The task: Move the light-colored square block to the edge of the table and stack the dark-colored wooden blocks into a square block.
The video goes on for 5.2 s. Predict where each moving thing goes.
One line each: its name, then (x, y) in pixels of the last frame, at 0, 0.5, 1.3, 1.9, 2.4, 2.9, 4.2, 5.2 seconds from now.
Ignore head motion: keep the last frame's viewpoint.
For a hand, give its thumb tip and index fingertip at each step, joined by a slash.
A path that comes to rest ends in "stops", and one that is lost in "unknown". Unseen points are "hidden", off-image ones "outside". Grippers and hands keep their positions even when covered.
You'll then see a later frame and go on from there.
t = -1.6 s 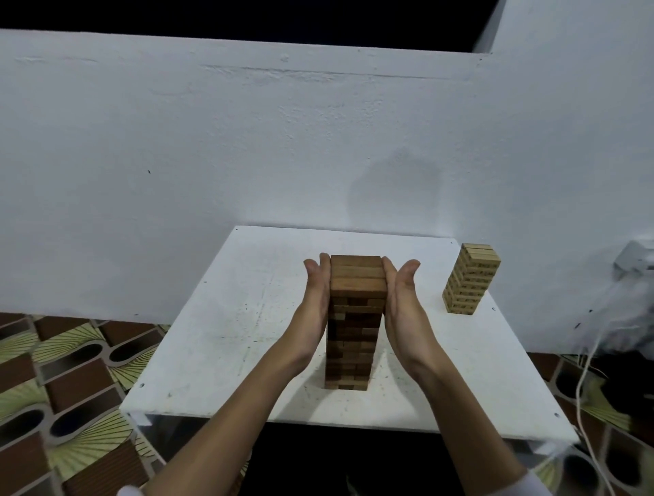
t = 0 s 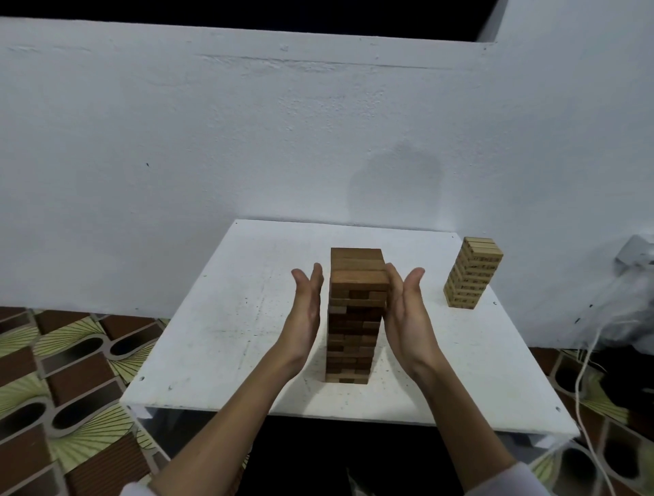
left hand: (304, 261)/(323, 260) (310, 271)/(335, 270) (314, 258)/(344, 236) (324, 248)/(340, 241) (342, 276)/(331, 245) (312, 298)/(312, 270) (349, 386)/(326, 310) (341, 374)/(324, 302)
right hand: (414, 263)/(378, 257) (401, 276)/(353, 271) (420, 254)/(377, 240) (373, 301)/(381, 248) (368, 292)/(379, 245) (380, 331)/(387, 270) (341, 387)/(361, 316) (335, 373)/(354, 312)

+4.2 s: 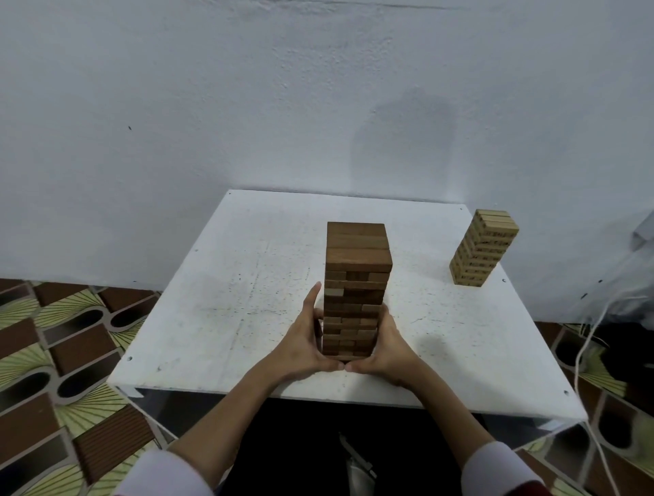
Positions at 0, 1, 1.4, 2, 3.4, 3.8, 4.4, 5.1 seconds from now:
dark wooden block tower: (355, 289) (348, 280) (329, 256) (300, 223) (291, 216) stops
light wooden block tower: (483, 248) (483, 248) (483, 248) (483, 248) (483, 248) (483, 248) (485, 247) (460, 246)
left hand: (347, 368)/(323, 288) (338, 355)/(322, 280) (324, 325)/(309, 258) (302, 281)/(289, 232) (369, 312)/(362, 283) (458, 300)/(437, 262) (490, 278)/(467, 251) (455, 281)/(443, 244)
right hand: (339, 369)/(361, 294) (332, 354)/(354, 290) (316, 324)/(337, 268) (293, 285)/(311, 238) (440, 312)/(432, 307) (483, 299)/(498, 274) (469, 286)/(469, 252) (444, 287)/(446, 252)

